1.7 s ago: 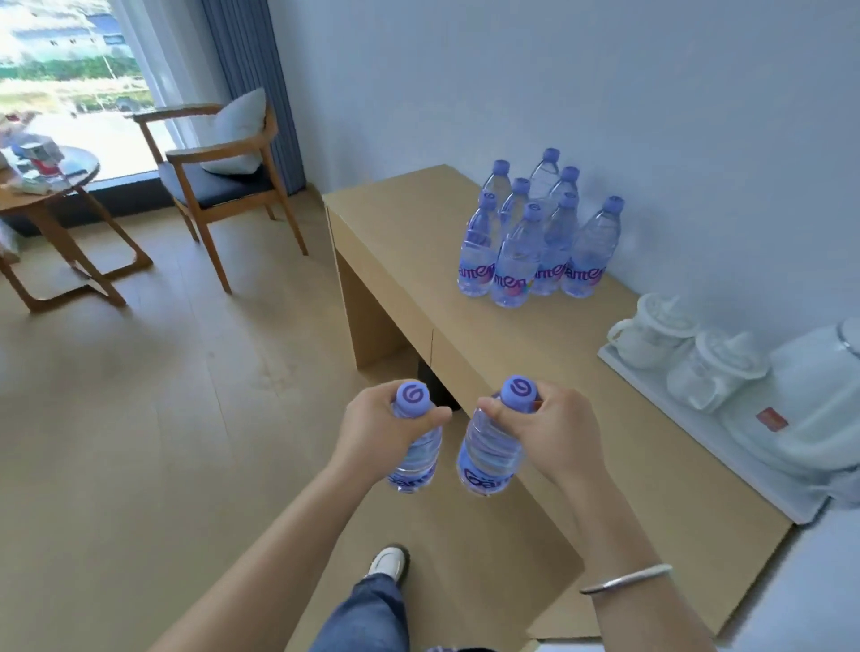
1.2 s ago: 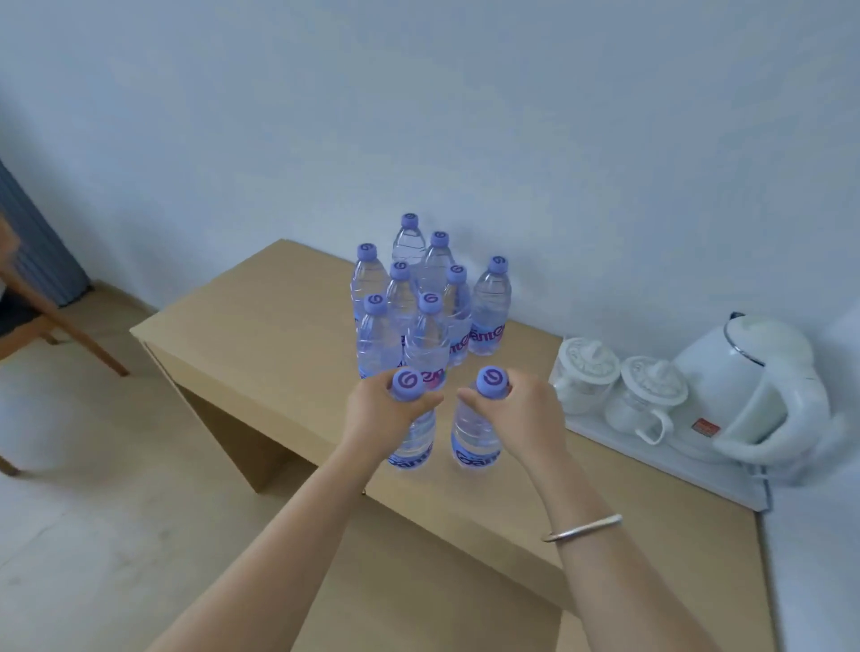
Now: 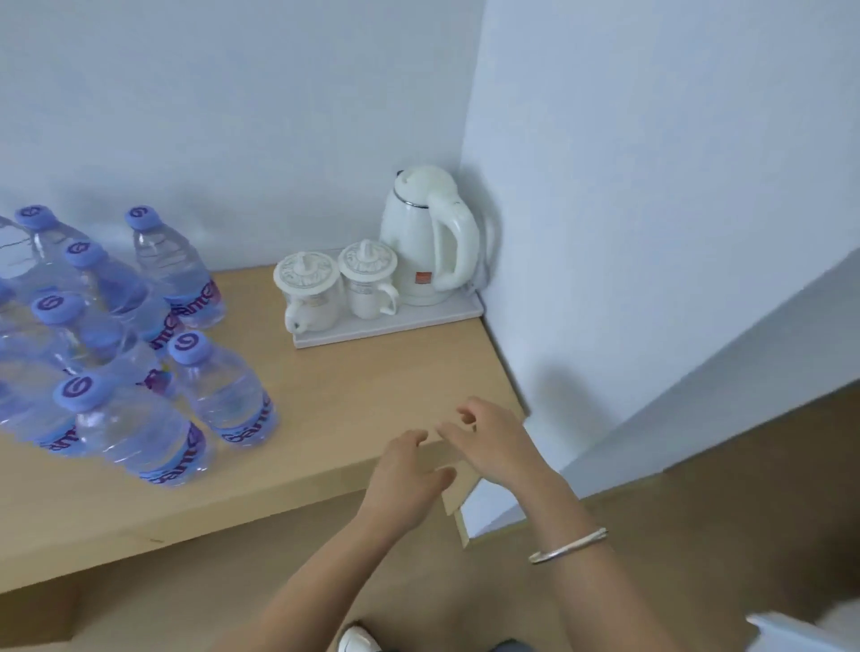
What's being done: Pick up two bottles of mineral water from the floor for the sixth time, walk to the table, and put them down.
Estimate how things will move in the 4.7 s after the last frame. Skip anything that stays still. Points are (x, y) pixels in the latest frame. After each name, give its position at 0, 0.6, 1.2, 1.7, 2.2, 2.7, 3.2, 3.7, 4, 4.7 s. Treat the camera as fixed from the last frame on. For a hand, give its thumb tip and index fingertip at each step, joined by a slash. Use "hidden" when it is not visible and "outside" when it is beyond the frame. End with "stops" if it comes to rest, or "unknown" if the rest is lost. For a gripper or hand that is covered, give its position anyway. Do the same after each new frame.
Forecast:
left hand: (451, 461)/(423, 421) outside/(852, 515) outside outside outside outside outside outside outside outside
right hand: (436, 419)/(451, 403) outside outside outside outside outside outside outside outside outside

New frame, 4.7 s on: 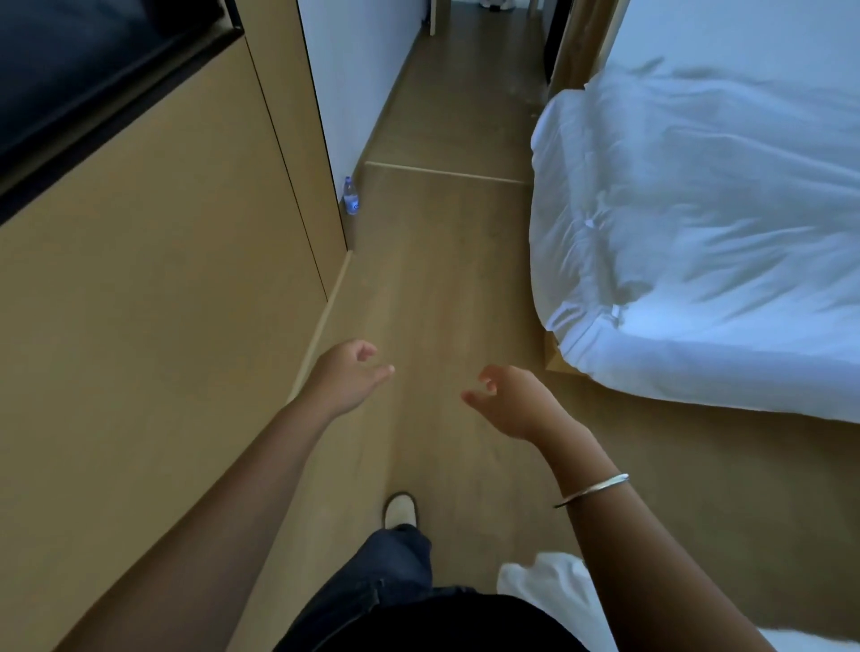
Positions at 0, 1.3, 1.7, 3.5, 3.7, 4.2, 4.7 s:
water bottle with blue cap: hidden hidden hidden (332, 229) (332, 231) (345, 202) (359, 98)
water bottle with blue cap: (351, 196) (351, 196) (351, 196) (349, 194) (350, 199) (351, 192) (355, 104)
left hand: (391, 362)/(375, 347) (407, 110)/(394, 116) (367, 63)/(358, 70) (339, 225)/(330, 236) (332, 224)/(325, 236) (344, 197)/(336, 207) (355, 94)/(348, 100)
right hand: (462, 387)/(478, 373) (447, 94)/(452, 100) (405, 45)/(410, 52) (353, 186)/(350, 185) (350, 191)/(348, 190) (348, 179)/(349, 180) (355, 75)/(344, 88)

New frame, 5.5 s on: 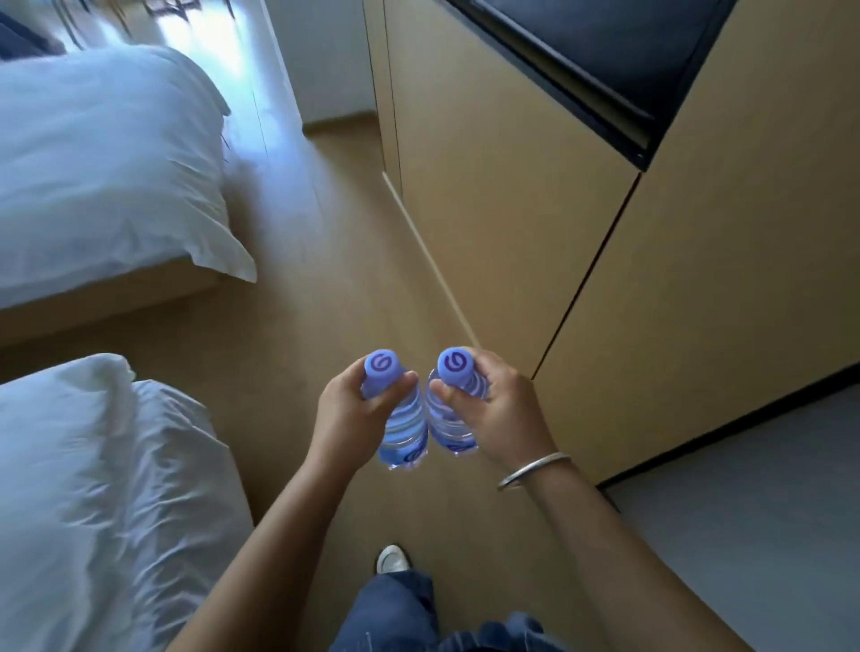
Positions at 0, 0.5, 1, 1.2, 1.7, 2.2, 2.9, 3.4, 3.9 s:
water bottle with blue cap: (398, 414) (290, 300) (306, 168) (305, 133) (269, 84) (233, 36) outside outside outside
water bottle with blue cap: (456, 402) (357, 300) (355, 182) (351, 151) (307, 95) (271, 51) outside outside outside
left hand: (413, 375)/(405, 378) (303, 262)/(297, 267) (313, 146)/(306, 140) (310, 114)/(302, 105) (274, 65)/(269, 64) (241, 21)/(234, 17) outside outside outside
right hand: (431, 382)/(441, 363) (323, 265)/(333, 255) (331, 149)/(335, 143) (328, 117)/(331, 111) (282, 54)/(288, 59) (249, 13)/(255, 15) outside outside outside

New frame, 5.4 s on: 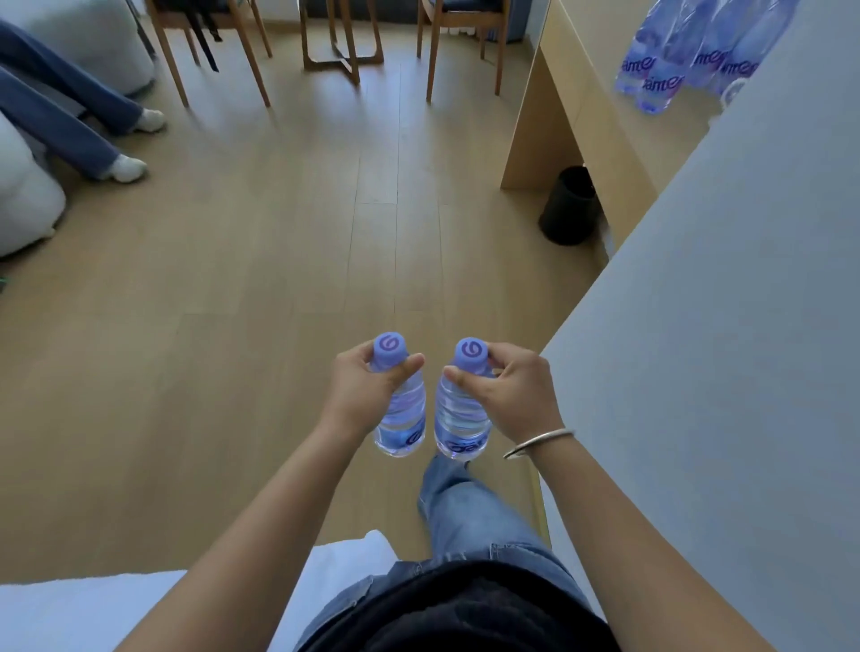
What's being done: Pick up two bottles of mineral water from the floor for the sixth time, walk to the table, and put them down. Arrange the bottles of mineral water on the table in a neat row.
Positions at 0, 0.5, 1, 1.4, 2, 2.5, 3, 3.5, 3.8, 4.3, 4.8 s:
water bottle with blue cap: (398, 399) (387, 162) (418, 44) outside outside outside outside outside outside outside outside
water bottle with blue cap: (464, 402) (430, 196) (456, 87) (505, 34) outside outside outside outside outside hidden hidden
left hand: (422, 356)/(411, 358) (402, 152)/(396, 151) (436, 46)/(433, 41) outside outside outside outside outside outside outside outside
right hand: (448, 367)/(469, 379) (417, 155)/(428, 159) (451, 49)/(460, 57) outside/(513, 7) outside outside outside outside outside outside outside

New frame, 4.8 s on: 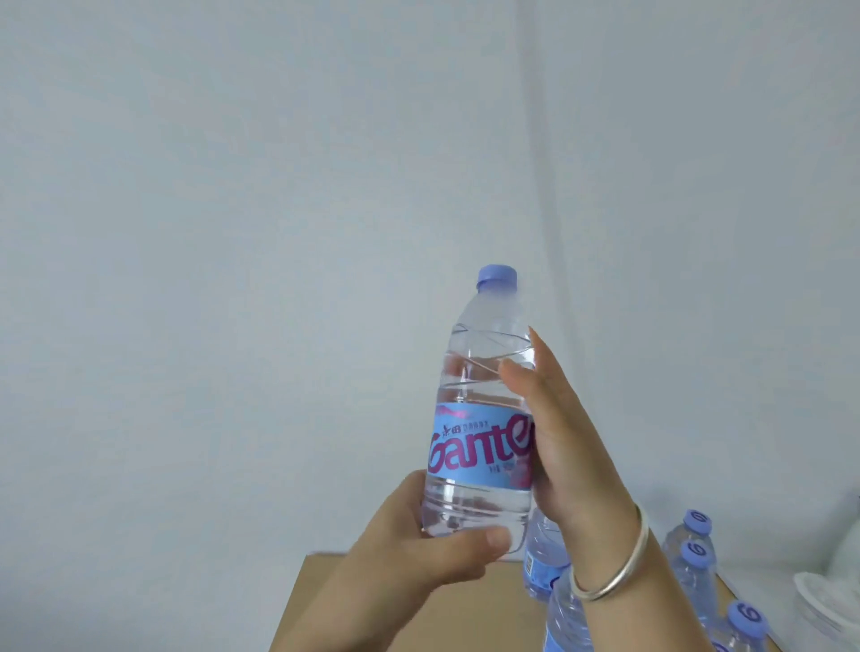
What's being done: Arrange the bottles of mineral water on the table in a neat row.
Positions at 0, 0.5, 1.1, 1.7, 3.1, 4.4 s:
water bottle with blue cap: (482, 414) (489, 402) (417, 448) (333, 523) (332, 512) (332, 512)
water bottle with blue cap: (544, 554) (544, 554) (544, 554) (544, 554) (543, 530) (454, 434)
left hand: (504, 548)/(498, 475) (522, 534)/(517, 476) (429, 552)/(414, 509) (341, 589)/(327, 548) (460, 620)/(431, 567) (457, 503)/(412, 443)
right hand: (497, 363)/(480, 321) (502, 356)/(488, 314) (405, 440)/(421, 413) (323, 531)/(338, 493) (531, 501)/(568, 496) (455, 384)/(471, 391)

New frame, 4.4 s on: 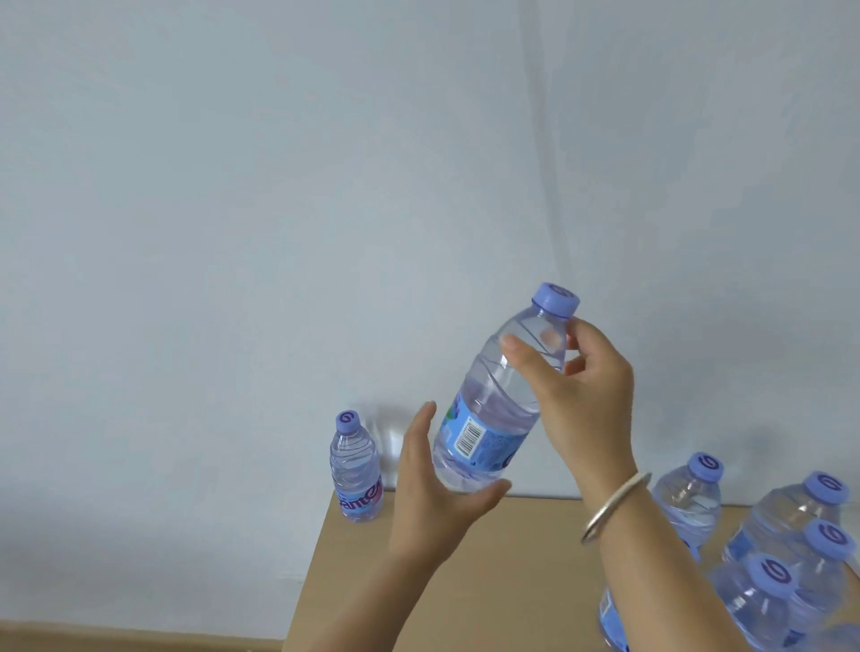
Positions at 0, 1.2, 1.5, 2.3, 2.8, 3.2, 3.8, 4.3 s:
water bottle with blue cap: (501, 393) (445, 418) (411, 439) (335, 525) (344, 515) stops
left hand: (506, 482)/(444, 401) (478, 535)/(467, 486) (435, 551)/(434, 500) (349, 591)/(332, 542) (359, 569)/(340, 530) (361, 566)/(344, 525) (377, 595)/(334, 551) outside/(530, 567)
right hand: (509, 335)/(532, 342) (435, 376)/(433, 332) (394, 399)/(396, 373) (326, 541)/(333, 495) (330, 532)/(350, 477) (333, 524)/(353, 473) (395, 525)/(406, 498) (671, 530)/(674, 508)

